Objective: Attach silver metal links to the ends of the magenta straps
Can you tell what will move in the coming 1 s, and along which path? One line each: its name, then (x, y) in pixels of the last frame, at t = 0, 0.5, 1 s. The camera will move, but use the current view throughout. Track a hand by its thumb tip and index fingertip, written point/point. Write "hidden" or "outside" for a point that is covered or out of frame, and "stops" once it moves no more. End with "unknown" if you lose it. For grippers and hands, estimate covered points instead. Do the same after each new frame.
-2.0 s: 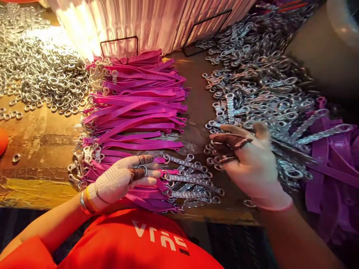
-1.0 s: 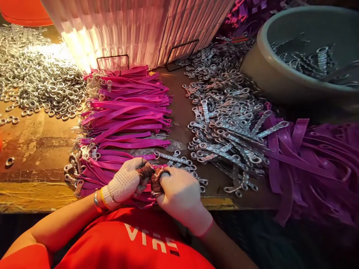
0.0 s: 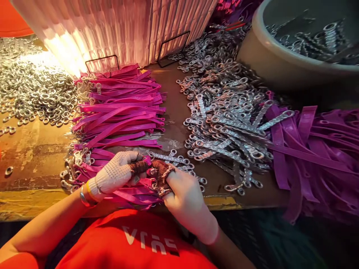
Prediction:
textured silver metal link: (154, 173) (146, 186) (145, 183)
magenta strap: (115, 158) (113, 168) (113, 163)
left hand: (151, 162)/(144, 173) (146, 187)/(144, 189) (139, 176)/(132, 185)
right hand: (165, 182)/(153, 175) (155, 184)/(145, 172) (151, 182)/(149, 187)

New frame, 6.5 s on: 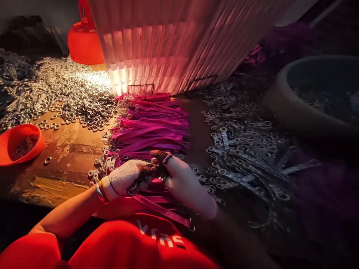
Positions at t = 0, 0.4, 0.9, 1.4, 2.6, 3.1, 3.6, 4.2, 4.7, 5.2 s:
handful of small silver rings: (140, 182) (147, 183) (149, 192) (155, 178) (158, 170) hidden hidden hidden hidden (161, 183)
textured silver metal link: (161, 176) (175, 172) (173, 185) (180, 183) (174, 186) (183, 193) (182, 182) (179, 184) (175, 183) (185, 183)
magenta strap: hidden hidden hidden hidden hidden (148, 155) (151, 160) (144, 163) (144, 163) (149, 162)
left hand: (156, 169)/(154, 180) (167, 165)/(165, 173) (169, 179)/(166, 183) (172, 161)/(172, 170) (163, 157)/(168, 162) (178, 162)/(181, 161) (184, 166)/(175, 171) (168, 178)/(169, 180) (173, 178)/(166, 184) (177, 174)/(174, 179)
right hand: (162, 171)/(148, 156) (173, 164)/(169, 157) (174, 185)/(177, 190) (182, 183)/(179, 186) (173, 188)/(164, 187) (189, 201)/(177, 188) (190, 189)/(179, 183) (188, 187)/(183, 188) (186, 189)/(181, 192) (193, 185)/(192, 184)

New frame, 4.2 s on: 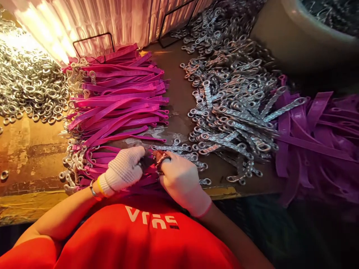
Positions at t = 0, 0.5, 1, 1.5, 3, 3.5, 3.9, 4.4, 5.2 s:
handful of small silver rings: hidden hidden (136, 172) (130, 169) hidden (130, 172) hidden hidden (124, 165)
textured silver metal link: hidden hidden hidden (184, 164) (176, 176) (161, 166) (150, 162) (147, 161) (173, 168)
magenta strap: hidden hidden hidden hidden (120, 141) (120, 143) (118, 141) (115, 149) (119, 141)
left hand: (144, 162)/(146, 164) (148, 161)/(143, 169) (152, 158)/(150, 162) (143, 157)/(152, 150) (156, 145)/(159, 146) (150, 153)/(145, 163) (142, 160)/(141, 165) (142, 159)/(142, 165) (134, 144)/(141, 147)
right hand: (166, 166)/(161, 168) (165, 168)/(160, 171) (171, 162)/(171, 160) (212, 150)/(199, 142) (182, 160)/(174, 153) (167, 169)/(155, 165) (156, 166)/(153, 168) (159, 165)/(154, 161) (213, 147)/(207, 148)

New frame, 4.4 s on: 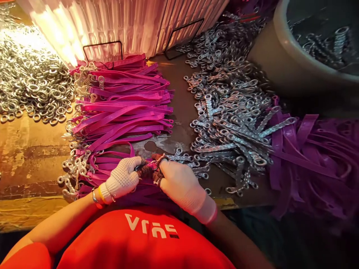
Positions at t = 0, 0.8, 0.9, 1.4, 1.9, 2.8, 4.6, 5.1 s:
handful of small silver rings: hidden (130, 172) (132, 170) (131, 177) (131, 181) (130, 181) (130, 179) (127, 184)
textured silver metal link: (153, 169) (180, 178) (180, 178) hidden hidden hidden hidden hidden
textured silver metal link: hidden hidden hidden (153, 176) (141, 179) (153, 174) hidden (156, 179)
magenta strap: (121, 155) (127, 148) hidden hidden hidden hidden hidden hidden
left hand: (147, 166)/(146, 172) (142, 152)/(147, 155) (140, 148)/(149, 156) (142, 158)/(148, 159) (144, 158)/(143, 168) (145, 165)/(148, 164) (139, 161)/(148, 165) (147, 169)/(143, 178)
right hand: (163, 174)/(157, 169) (216, 159)/(210, 159) (214, 158)/(209, 160) (154, 170)/(145, 154) (152, 173)/(135, 167) (153, 162)/(149, 152) unknown

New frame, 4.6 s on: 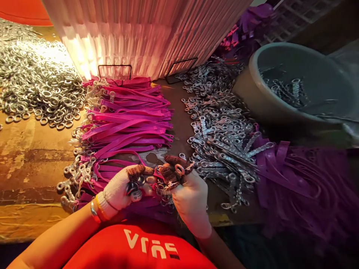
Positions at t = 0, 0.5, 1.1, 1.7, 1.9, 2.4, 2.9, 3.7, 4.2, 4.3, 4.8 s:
handful of small silver rings: (135, 188) (134, 193) (142, 201) (141, 197) (140, 196) (140, 192) (141, 193) (143, 194) (147, 200) (144, 199) (135, 198)
textured silver metal link: hidden (165, 188) (168, 194) (176, 187) (176, 189) (165, 184) (165, 183) (181, 186) hidden hidden hidden
textured silver metal link: hidden hidden hidden hidden hidden hidden hidden hidden (162, 188) (164, 188) (169, 193)
magenta strap: hidden hidden hidden (126, 154) (128, 156) (137, 152) (134, 151) (136, 152) hidden hidden hidden
left hand: (146, 171)/(153, 175) (154, 178)/(149, 188) (162, 184)/(153, 197) (153, 147)/(151, 148) (151, 152)/(149, 153) (156, 173)/(149, 184) (150, 180)/(151, 187) (164, 179)/(161, 166) (165, 191)/(167, 174) (164, 189)/(166, 175) (157, 178)/(152, 190)

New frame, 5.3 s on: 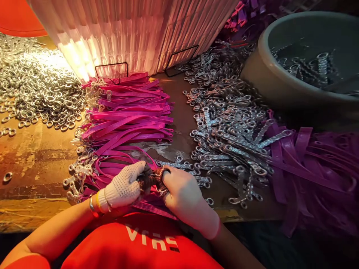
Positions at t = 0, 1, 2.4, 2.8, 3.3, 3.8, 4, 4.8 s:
handful of small silver rings: hidden hidden hidden (127, 191) (143, 192) (141, 198) (140, 197) (136, 191)
textured silver metal link: (159, 184) (171, 186) (171, 185) (179, 177) (179, 177) hidden hidden hidden
textured silver metal link: hidden hidden hidden hidden (227, 156) (175, 183) (158, 192) (153, 184)
magenta strap: (126, 152) (146, 170) (138, 184) (142, 183) hidden hidden hidden hidden
magenta strap: hidden (124, 132) (123, 166) (123, 162) (123, 162) hidden hidden hidden
left hand: (158, 176)/(150, 182) (157, 139)/(159, 142) (91, 173)/(95, 170) (141, 168)/(144, 169) (157, 185)/(160, 171) (156, 188)/(159, 172) (159, 190)/(164, 174) (146, 170)/(143, 180)
right hand: (167, 184)/(161, 183) (179, 178)/(168, 171) (174, 187)/(171, 188) (237, 154)/(230, 151) (232, 157)/(226, 158) (183, 173)/(171, 161) (157, 186)/(142, 175) (157, 183)/(157, 186)

